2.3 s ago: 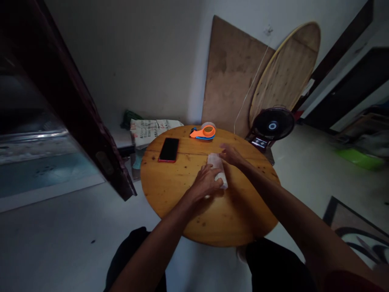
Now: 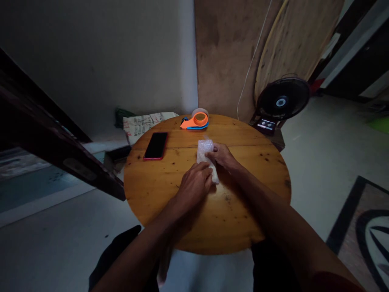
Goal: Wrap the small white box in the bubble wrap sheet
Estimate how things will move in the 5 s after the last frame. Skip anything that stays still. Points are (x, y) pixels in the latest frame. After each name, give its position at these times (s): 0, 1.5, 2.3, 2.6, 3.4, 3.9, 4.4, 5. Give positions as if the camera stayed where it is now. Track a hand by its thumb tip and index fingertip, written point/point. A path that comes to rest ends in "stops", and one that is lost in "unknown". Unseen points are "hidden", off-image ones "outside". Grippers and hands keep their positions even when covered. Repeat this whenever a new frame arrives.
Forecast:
bubble wrap sheet: (206, 157) (209, 175) (202, 184) (204, 183) (203, 181) (201, 182) (203, 183) (203, 186)
left hand: (211, 175)/(216, 177) (206, 174)/(204, 167) (200, 193)/(207, 182) (201, 184)/(206, 179) (201, 176)/(201, 178) (201, 186)/(209, 177) stops
right hand: (206, 155)/(207, 152) (215, 175)/(208, 172) (211, 188)/(203, 179) (212, 185)/(201, 177) (206, 186)/(202, 175) (205, 186)/(203, 177) (206, 182)/(204, 175) (208, 183)/(205, 177)

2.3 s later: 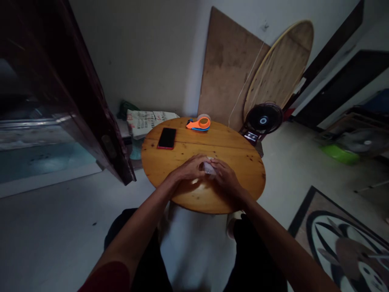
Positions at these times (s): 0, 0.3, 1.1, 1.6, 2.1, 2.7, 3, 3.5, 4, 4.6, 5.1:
left hand: (207, 174)/(212, 167) (207, 169)/(211, 165) (207, 163)/(205, 165) (210, 167)/(214, 163) (210, 167)/(215, 164) (209, 167)/(212, 164) (210, 167)/(212, 162) stops

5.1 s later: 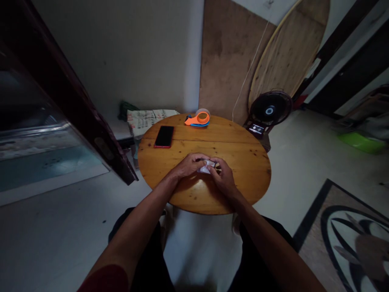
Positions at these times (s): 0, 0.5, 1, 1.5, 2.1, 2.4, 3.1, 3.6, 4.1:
right hand: (209, 167)/(210, 161) (213, 164)/(211, 158) (213, 157)/(209, 158) (212, 163)/(207, 162) (211, 168)/(208, 162) stops

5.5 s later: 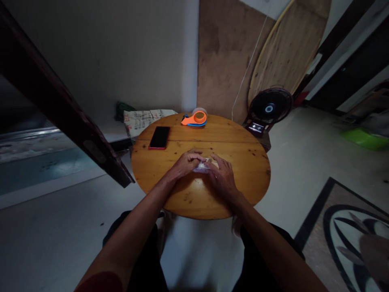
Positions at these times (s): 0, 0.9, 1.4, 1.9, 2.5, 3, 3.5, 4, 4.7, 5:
left hand: (199, 160)/(206, 161) (198, 160)/(206, 161) (199, 160)/(205, 161) (200, 161)/(205, 162) (203, 163)/(204, 163) (204, 163)/(204, 162) (201, 163)/(203, 153) (203, 163)/(204, 153) (197, 159)/(199, 152) (197, 159)/(199, 152)
right hand: (209, 170)/(205, 163) (205, 171)/(206, 158) (206, 170)/(207, 159) (207, 170)/(206, 162) (208, 170)/(205, 162) (209, 170)/(206, 162) (208, 169)/(208, 165) (209, 170)/(206, 160) (219, 164)/(216, 160) (214, 153)/(213, 151)

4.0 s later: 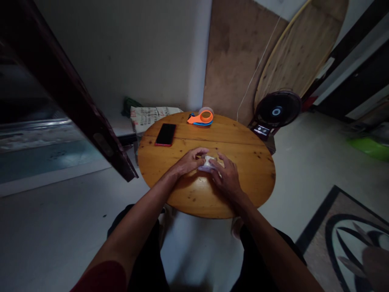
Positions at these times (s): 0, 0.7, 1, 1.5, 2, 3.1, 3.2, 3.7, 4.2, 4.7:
bubble wrap sheet: (207, 165) (208, 164) (208, 164) (208, 164) (209, 165) (212, 152) (212, 150) (210, 156) (211, 152) (207, 151)
left hand: (208, 162)/(209, 152) (202, 158)/(204, 151) (203, 158)/(204, 152) (206, 161)/(210, 151) (212, 162)/(213, 151) (210, 166)/(211, 157) (212, 166)/(211, 158) (209, 156)/(211, 148) (204, 150)/(200, 144) (191, 149)/(192, 150)
right hand: (214, 170)/(211, 160) (224, 164)/(222, 160) (220, 153)/(219, 151) (214, 164)/(210, 155) (214, 150)/(211, 150) (220, 147)/(221, 143) (222, 145)/(223, 146) (216, 151)/(216, 149) (223, 149)/(222, 149) (227, 149)/(225, 149)

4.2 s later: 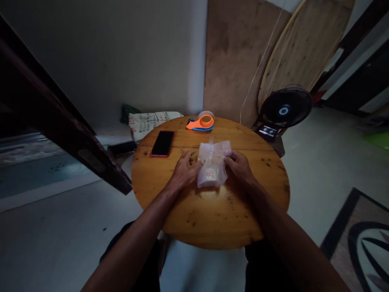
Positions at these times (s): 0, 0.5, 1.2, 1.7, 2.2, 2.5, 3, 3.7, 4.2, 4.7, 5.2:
bubble wrap sheet: (213, 162) (208, 162) (211, 161) (210, 163) (208, 168) (209, 172) (207, 171) (206, 176) (206, 175) (202, 175) (205, 176)
small white box: (211, 174) (211, 174) (212, 172) (211, 173) (211, 173) (211, 173) (211, 173) (211, 173) (211, 173) (220, 165) (247, 173)
left hand: (204, 162)/(200, 154) (189, 160)/(191, 161) (214, 175)/(213, 165) (213, 205)/(214, 209) (216, 224)/(217, 231) (208, 175)/(214, 163) (201, 188)/(201, 194) (223, 209)/(225, 206) (225, 212)/(227, 207) (222, 213)/(228, 203) (222, 212)/(225, 205)
right hand: (227, 159)/(225, 159) (230, 159)/(228, 159) (232, 157)/(229, 156) (232, 157)/(229, 156) (232, 156)/(228, 155) (230, 156)/(228, 155) (232, 155)/(229, 153) (233, 160)/(228, 160) (232, 163)/(227, 160) (220, 173)/(222, 163) (238, 173)/(238, 164)

